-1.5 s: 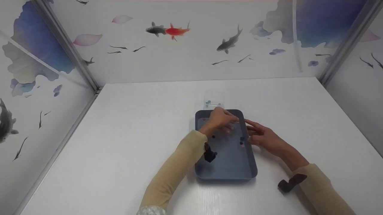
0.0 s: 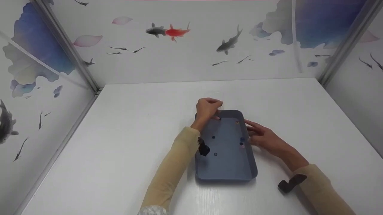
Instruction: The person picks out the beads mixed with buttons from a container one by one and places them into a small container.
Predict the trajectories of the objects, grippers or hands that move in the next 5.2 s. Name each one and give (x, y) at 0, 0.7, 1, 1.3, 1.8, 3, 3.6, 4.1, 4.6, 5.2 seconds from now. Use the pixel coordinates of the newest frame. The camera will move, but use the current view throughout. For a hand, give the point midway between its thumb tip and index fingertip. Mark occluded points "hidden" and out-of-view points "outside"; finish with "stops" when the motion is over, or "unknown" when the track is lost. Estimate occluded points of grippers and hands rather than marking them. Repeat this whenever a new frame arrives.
small pale bead: (222, 104) (215, 100) (214, 101) hidden hidden hidden hidden hidden hidden hidden
left hand: (224, 103) (217, 101) (217, 101) (217, 100) (226, 106) (239, 121) (242, 128) (243, 132) (243, 135) (245, 136)

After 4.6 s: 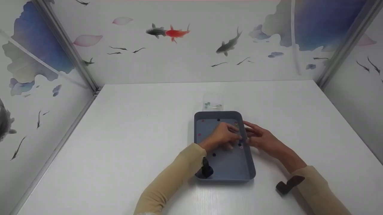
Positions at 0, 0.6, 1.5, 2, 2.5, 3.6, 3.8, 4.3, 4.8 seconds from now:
dark blue bead: (241, 140) (241, 139) (239, 135) (238, 133) (233, 126) (221, 113) (218, 109) (214, 101) hidden
left hand: (242, 136) (244, 137) (244, 137) (238, 133) (235, 127) (224, 114) (221, 110) (216, 101) (214, 101)

